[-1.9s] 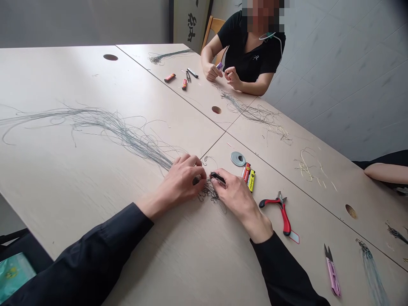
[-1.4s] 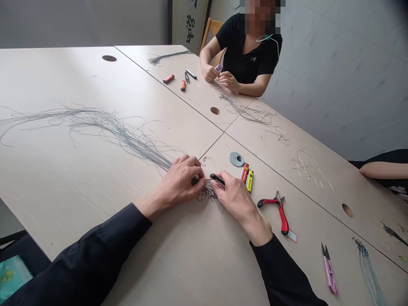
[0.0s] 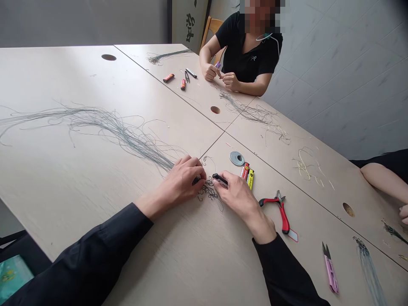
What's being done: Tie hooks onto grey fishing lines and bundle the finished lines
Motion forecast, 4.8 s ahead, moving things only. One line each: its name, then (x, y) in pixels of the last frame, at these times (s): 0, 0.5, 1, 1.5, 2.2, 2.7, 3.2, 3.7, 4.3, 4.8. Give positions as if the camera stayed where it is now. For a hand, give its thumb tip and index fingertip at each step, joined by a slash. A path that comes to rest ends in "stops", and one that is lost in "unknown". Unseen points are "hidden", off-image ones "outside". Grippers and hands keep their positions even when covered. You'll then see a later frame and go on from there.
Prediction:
black lighter: (220, 178) (222, 175) (214, 180) (216, 179) (225, 178) (216, 180) (218, 181) (218, 182) (225, 181) (263, 210)

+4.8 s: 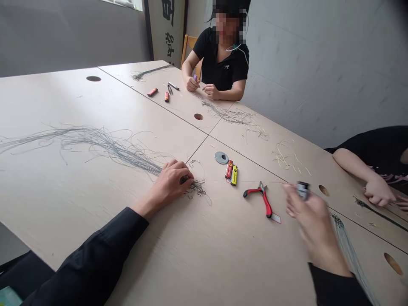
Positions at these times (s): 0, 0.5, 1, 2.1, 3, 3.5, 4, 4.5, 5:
black lighter: (244, 199) (285, 223) (336, 253) (317, 251) (314, 253) (313, 254) (313, 253) (313, 254) (317, 253)
grey fishing line with hook: hidden hidden (309, 225) (335, 232) (339, 241) (342, 246) (336, 247) (334, 240) (331, 235)
left hand: (192, 179)/(192, 183) (193, 176)/(191, 175) (283, 229)/(291, 225) (291, 238)/(284, 239) (294, 238)/(285, 234) (291, 242)/(288, 241) (290, 246)/(288, 248) (291, 245)/(290, 247) (289, 242)/(287, 245)

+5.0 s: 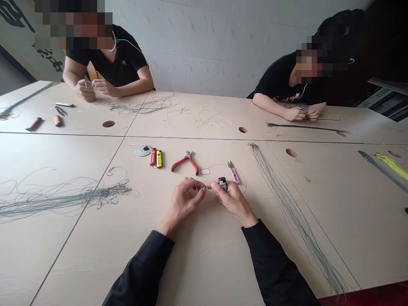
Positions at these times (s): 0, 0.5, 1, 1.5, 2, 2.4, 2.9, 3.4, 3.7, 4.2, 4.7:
right hand: (211, 183)/(212, 194) (209, 187)/(214, 194) (209, 186)/(214, 195) (218, 176)/(211, 185) (209, 184)/(209, 185) (208, 186)/(207, 190) (209, 186)/(206, 187) (207, 186)/(207, 193) stops

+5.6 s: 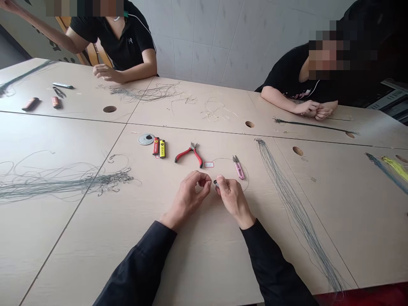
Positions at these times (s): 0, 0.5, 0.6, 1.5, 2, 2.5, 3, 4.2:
black lighter: (217, 184) (217, 185) (217, 185) (218, 185) (217, 186) (231, 179) (225, 181) (227, 180)
right hand: (217, 174)/(225, 193) (217, 176)/(224, 194) (217, 176)/(224, 194) (219, 177)/(225, 193) (219, 178)/(225, 193) (236, 166)/(226, 181) (213, 178)/(214, 187) (214, 178)/(217, 186)

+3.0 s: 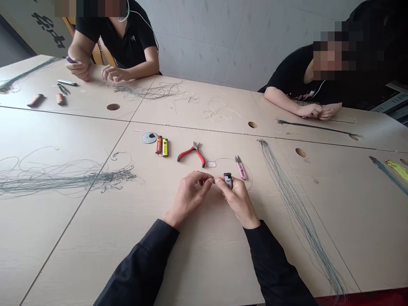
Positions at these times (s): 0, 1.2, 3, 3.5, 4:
black lighter: (228, 180) (230, 179) (336, 149) (275, 135) (189, 148)
grey fishing line with hook: (233, 159) (232, 158) (318, 195) (279, 179) hidden
right hand: (216, 178)/(217, 186) (217, 177)/(219, 186) (298, 144)/(296, 144) (266, 135)/(266, 141) (178, 152)/(179, 151)

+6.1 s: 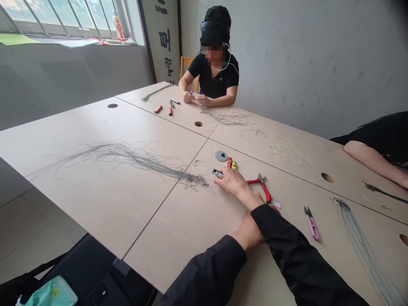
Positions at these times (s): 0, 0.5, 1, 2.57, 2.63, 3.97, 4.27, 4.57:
black lighter: (218, 173) (215, 176) (232, 169) (335, 228) (336, 230) (317, 228) (315, 228) (314, 229)
grey fishing line with hook: hidden hidden hidden (247, 210) (247, 211) (233, 204) stops
right hand: (216, 178)/(218, 178) (215, 180)/(215, 182) (230, 175)/(234, 178) (324, 220)/(308, 213) (323, 221)/(307, 212) (304, 222)/(298, 228) (302, 222)/(298, 234) (299, 223)/(293, 227)

